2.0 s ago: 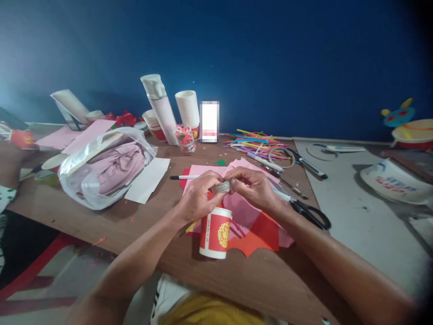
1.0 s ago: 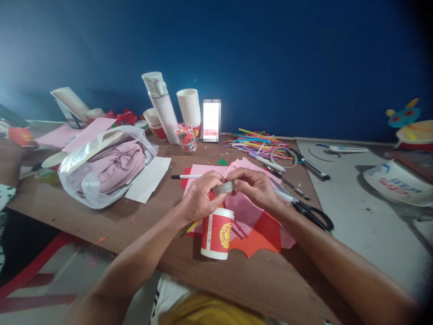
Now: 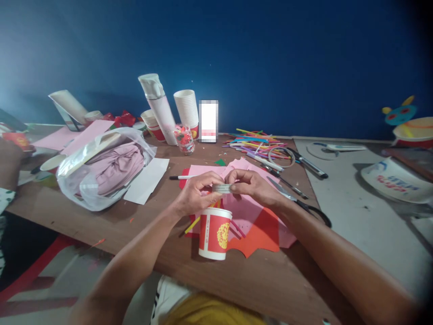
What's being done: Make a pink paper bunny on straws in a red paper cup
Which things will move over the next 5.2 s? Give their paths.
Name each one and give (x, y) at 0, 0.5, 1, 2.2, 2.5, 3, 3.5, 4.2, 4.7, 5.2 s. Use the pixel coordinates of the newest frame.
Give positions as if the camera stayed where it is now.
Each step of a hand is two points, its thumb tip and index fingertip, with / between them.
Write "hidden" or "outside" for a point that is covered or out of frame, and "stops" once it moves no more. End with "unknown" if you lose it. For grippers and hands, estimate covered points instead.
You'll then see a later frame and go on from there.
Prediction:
roll of clear tape: (222, 188) (221, 178) (218, 184) (217, 191) (219, 190) (219, 183) (222, 174) (221, 174) (221, 177) (223, 171)
left hand: (223, 195)/(226, 191) (217, 187)/(222, 178) (216, 189)/(219, 185) (211, 190)/(215, 192) (216, 188)/(216, 191) (213, 184)/(218, 184) (218, 181)/(221, 173) (216, 180)/(222, 172) (220, 183)/(222, 175) (217, 180)/(219, 171)
right hand: (229, 189)/(233, 189) (225, 186)/(223, 178) (223, 192)/(218, 183) (221, 197)/(215, 188) (221, 196)/(216, 188) (224, 189)/(221, 180) (230, 181)/(227, 173) (233, 178)/(229, 170) (228, 183)/(225, 173) (234, 177)/(229, 171)

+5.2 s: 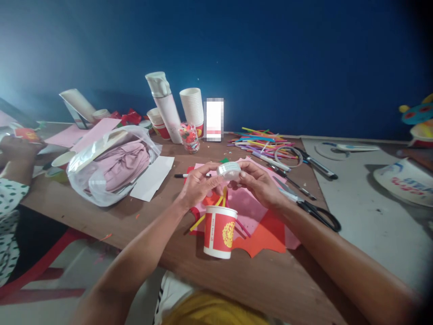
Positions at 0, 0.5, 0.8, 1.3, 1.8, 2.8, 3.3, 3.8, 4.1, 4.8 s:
roll of clear tape: (229, 170) (231, 180) (231, 183) (231, 177) (228, 183) (229, 179) (229, 184) (229, 184) (230, 187) (229, 183)
left hand: (223, 178)/(225, 170) (229, 187)/(232, 179) (231, 190)/(236, 182) (228, 185)/(230, 175) (229, 189)/(234, 180) (230, 188)/(232, 176) (231, 191)/(236, 184) (229, 190)/(234, 182) (232, 192)/(236, 186) (228, 189)/(232, 181)
right hand: (240, 176)/(234, 170) (238, 179)/(236, 178) (231, 183)/(232, 184) (237, 175)/(232, 176) (231, 181)/(229, 183) (237, 180)/(233, 182) (235, 185)/(234, 186) (240, 185)/(235, 186) (237, 188)/(238, 189) (240, 186)/(234, 185)

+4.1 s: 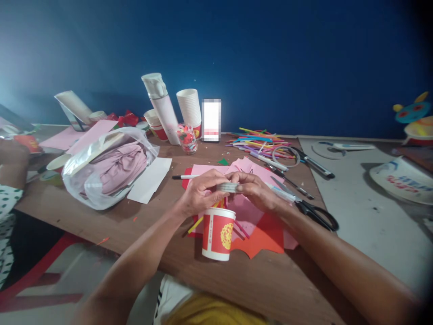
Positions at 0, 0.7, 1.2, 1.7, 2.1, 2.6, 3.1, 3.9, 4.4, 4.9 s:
left hand: (229, 193)/(234, 187) (226, 190)/(230, 182) (230, 194)/(230, 185) (219, 190)/(219, 187) (213, 191)/(219, 188) (215, 187)/(220, 187) (221, 184)/(220, 184) (220, 186)/(219, 186) (221, 187)/(222, 185) (218, 184)/(223, 181)
right hand: (235, 189)/(235, 190) (237, 187)/(232, 186) (232, 188)/(232, 188) (223, 195)/(221, 187) (224, 195)/(219, 186) (225, 192)/(220, 185) (226, 188)/(225, 181) (229, 188)/(224, 181) (230, 188)/(225, 176) (231, 185)/(228, 177)

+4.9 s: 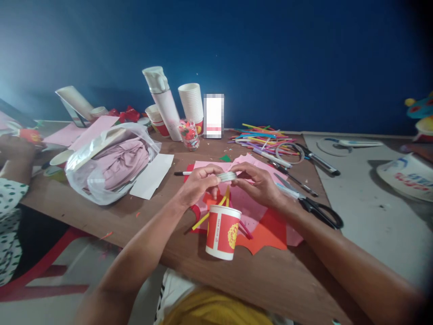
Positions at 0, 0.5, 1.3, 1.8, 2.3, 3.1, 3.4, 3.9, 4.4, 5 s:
roll of clear tape: (227, 177) (229, 176) (228, 174) (229, 178) (231, 174) (231, 183) (233, 178) (229, 183) (232, 180) (229, 186)
left hand: (221, 180)/(225, 177) (223, 181)/(226, 180) (224, 182)/(226, 176) (227, 179)/(228, 180) (229, 184)/(232, 172) (235, 189)/(239, 180) (231, 184)/(231, 175) (233, 189)/(236, 182) (231, 187)/(235, 178) (236, 194)/(239, 185)
right hand: (234, 181)/(231, 173) (235, 181)/(231, 171) (238, 177)/(232, 171) (231, 181)/(230, 176) (240, 176)/(236, 173) (235, 184)/(233, 184) (242, 180)/(239, 179) (236, 182)/(235, 182) (240, 182)/(237, 182) (237, 186)/(234, 185)

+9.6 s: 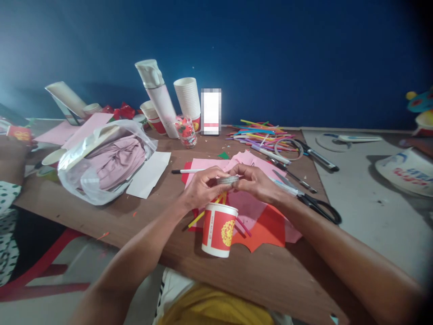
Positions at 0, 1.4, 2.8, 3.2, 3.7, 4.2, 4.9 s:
left hand: (232, 188)/(233, 180) (222, 187)/(222, 181) (220, 182)/(222, 183) (218, 184)/(221, 185) stops

